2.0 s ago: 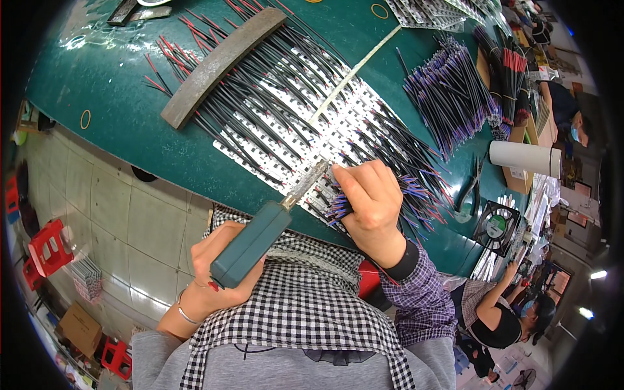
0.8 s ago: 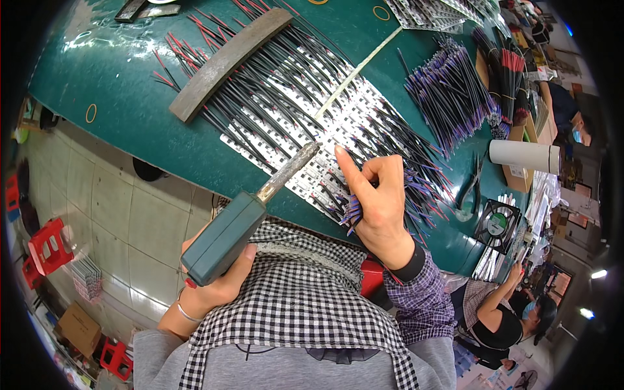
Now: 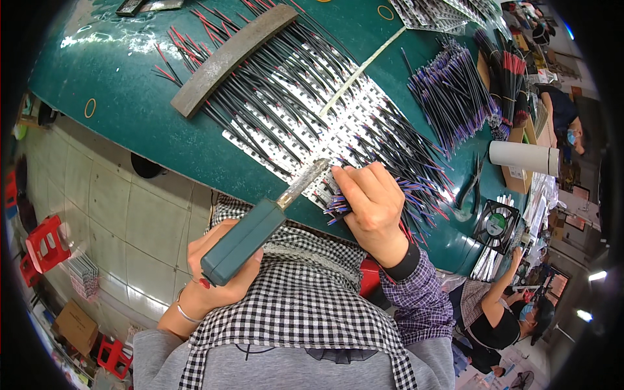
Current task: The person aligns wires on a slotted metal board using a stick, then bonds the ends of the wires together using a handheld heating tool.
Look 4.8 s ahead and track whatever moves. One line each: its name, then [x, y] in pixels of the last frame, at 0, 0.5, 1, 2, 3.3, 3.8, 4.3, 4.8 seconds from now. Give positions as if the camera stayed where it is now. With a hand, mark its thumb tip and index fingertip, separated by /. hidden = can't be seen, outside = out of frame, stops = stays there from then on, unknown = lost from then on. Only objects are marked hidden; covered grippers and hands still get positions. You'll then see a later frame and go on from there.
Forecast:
dark green soldering gun: [254, 231] [264, 233] [245, 237] [233, 238] [238, 234] [248, 240] [256, 242] [242, 247]
handful of black wires with purple ends: [372, 198] [372, 197] [371, 196] [370, 199] [355, 206] stops
left hand: [254, 254]/[255, 238] [257, 255]/[255, 242] [252, 255]/[250, 246] [247, 259]/[245, 240] [246, 257]/[242, 241] [249, 259]/[248, 245] [249, 264]/[247, 252] [247, 263]/[244, 253]
right hand: [347, 193]/[341, 167] [344, 191]/[340, 169] [343, 190]/[339, 169] [340, 191]/[337, 172] [351, 205]/[333, 172] [350, 207]/[332, 177] stops

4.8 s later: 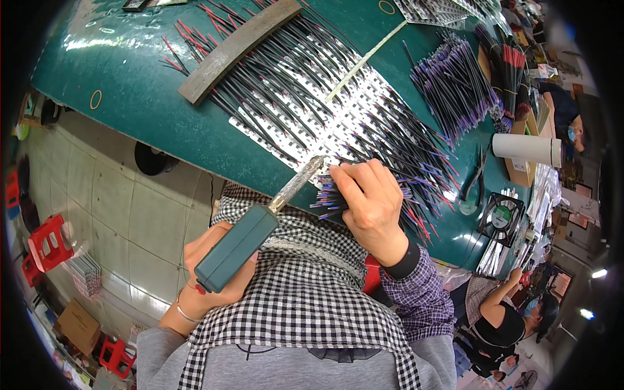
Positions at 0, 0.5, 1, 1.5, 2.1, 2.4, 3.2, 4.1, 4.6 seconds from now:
dark green soldering gun: [247, 237] [259, 237] [249, 239] [230, 233] [238, 238] [248, 240] [240, 246] [220, 244] [143, 80]
handful of black wires with purple ends: [361, 196] [360, 199] [359, 199] [360, 207] [355, 207] [355, 207] [354, 207] [354, 211] [356, 216]
left hand: [251, 253]/[249, 243] [253, 260]/[250, 241] [250, 258]/[248, 244] [245, 257]/[239, 238] [246, 260]/[242, 241] [249, 260]/[246, 243] [244, 261]/[242, 252] [237, 264]/[235, 248] [145, 106]/[162, 96]
right hand: [354, 196]/[337, 167] [340, 190]/[336, 171] [335, 190]/[334, 172] [350, 200]/[332, 172] [339, 199]/[328, 176] [336, 199]/[329, 180] [335, 199]/[328, 180] [337, 206]/[324, 181] [340, 207]/[327, 186]

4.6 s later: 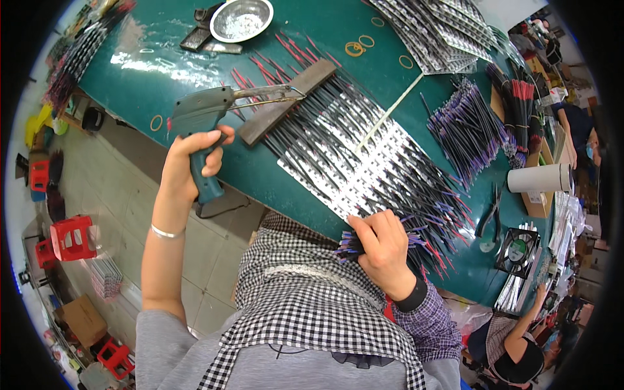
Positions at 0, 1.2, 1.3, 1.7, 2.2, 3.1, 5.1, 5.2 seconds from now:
dark green soldering gun: [208, 112] [232, 86] [227, 82] [222, 83] stops
thin pale stick: [388, 113] [388, 113] [388, 113] [388, 113] [395, 104] [279, 232] [405, 206] [405, 204]
handful of black wires with purple ends: [378, 245] [381, 250] [380, 253] [453, 283] [456, 138] hidden hidden hidden
left hand: [210, 133]/[223, 128] [268, 119]/[251, 105] [262, 113]/[246, 101] [249, 103]/[233, 93] [385, 136]/[382, 114] [245, 272]/[247, 265] [337, 250]/[367, 219] [339, 249]/[368, 218]
right hand: [365, 237]/[355, 217] [369, 245]/[356, 223] [367, 244]/[356, 223] [426, 262]/[440, 236] [441, 144]/[454, 116] [403, 172]/[408, 144] [441, 151]/[444, 143] [446, 146]/[445, 138]

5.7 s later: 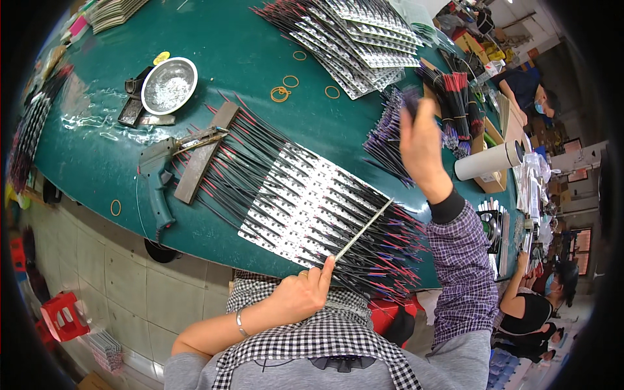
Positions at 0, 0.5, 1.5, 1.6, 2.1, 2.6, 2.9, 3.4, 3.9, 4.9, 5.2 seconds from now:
thin pale stick: [363, 230] [357, 245] [262, 134] [271, 137] [260, 159] stops
handful of black wires with purple ends: [411, 117] [360, 123] [345, 121] [343, 111] [321, 124] [336, 152] [340, 154] [346, 155] stops
left hand: [312, 285]/[329, 254] [307, 290]/[324, 259] [242, 177]/[237, 167] [245, 179]/[239, 164] [166, 174]/[147, 173] [339, 297]/[359, 264] outside/[460, 380] outside outside outside/[440, 370] outside/[434, 375]
right hand: [401, 110]/[412, 107] [344, 108]/[349, 106] [336, 116]/[348, 115] [331, 110]/[348, 107] [308, 150]/[318, 141] [318, 148]/[323, 135] [322, 148]/[326, 137] [327, 147]/[330, 139] stops

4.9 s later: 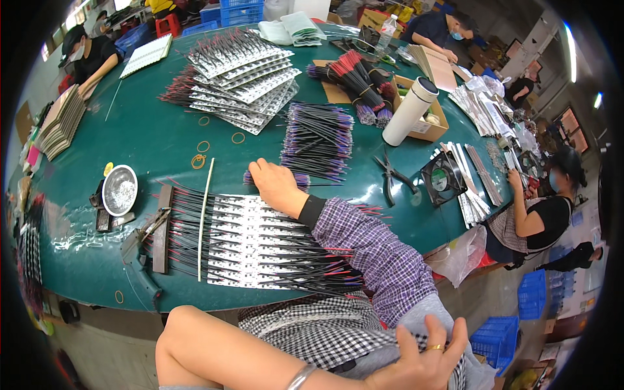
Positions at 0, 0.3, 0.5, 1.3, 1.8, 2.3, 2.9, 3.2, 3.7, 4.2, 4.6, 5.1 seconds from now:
dark green soldering gun: [134, 253] [134, 253] [134, 253] [134, 253] [134, 253] [106, 267] [166, 243] [211, 245] [226, 241] [226, 239] [227, 237] [78, 274]
handful of black wires with purple ends: [277, 179] [277, 178] [278, 179] [293, 168] [296, 184] [298, 202] [296, 201] [296, 201] [295, 202] stops
left hand: [437, 368]/[438, 338] [438, 372]/[436, 345] [435, 381]/[431, 357] outside [141, 277]/[126, 277] [135, 292]/[123, 287] [200, 276]/[195, 267] [235, 270]/[224, 260] [245, 265]/[237, 257] [244, 263]/[235, 256] [245, 261]/[236, 254] [76, 279]/[71, 268]
right hand: [259, 178]/[257, 173] [262, 179]/[257, 171] [261, 179]/[258, 172] [274, 173]/[267, 168] [278, 191]/[273, 186] [291, 208]/[267, 193] [286, 210]/[269, 198] [281, 210]/[270, 200] [280, 211]/[270, 200] [280, 212]/[269, 200] [278, 212]/[269, 200] [284, 210]/[270, 199]

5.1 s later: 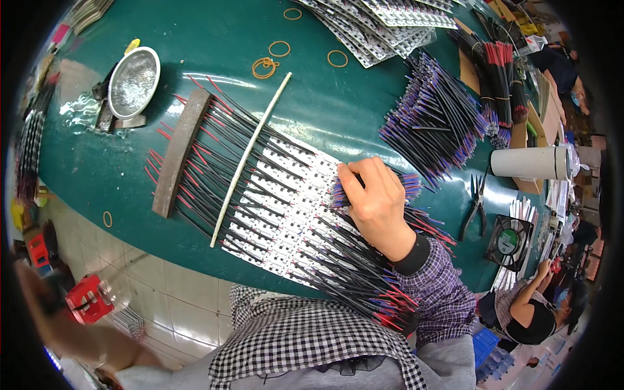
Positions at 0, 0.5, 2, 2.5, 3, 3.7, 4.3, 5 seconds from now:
dark green soldering gun: [41, 288] hidden [257, 233] [247, 235] [255, 236] [272, 239] [260, 247] [276, 240]
right hand: [359, 187]/[351, 167] [359, 183]/[352, 167] [350, 188]/[348, 170] [363, 197]/[346, 165] [357, 198]/[346, 173] [350, 198]/[346, 182] [349, 198]/[347, 186] [351, 198]/[346, 180]

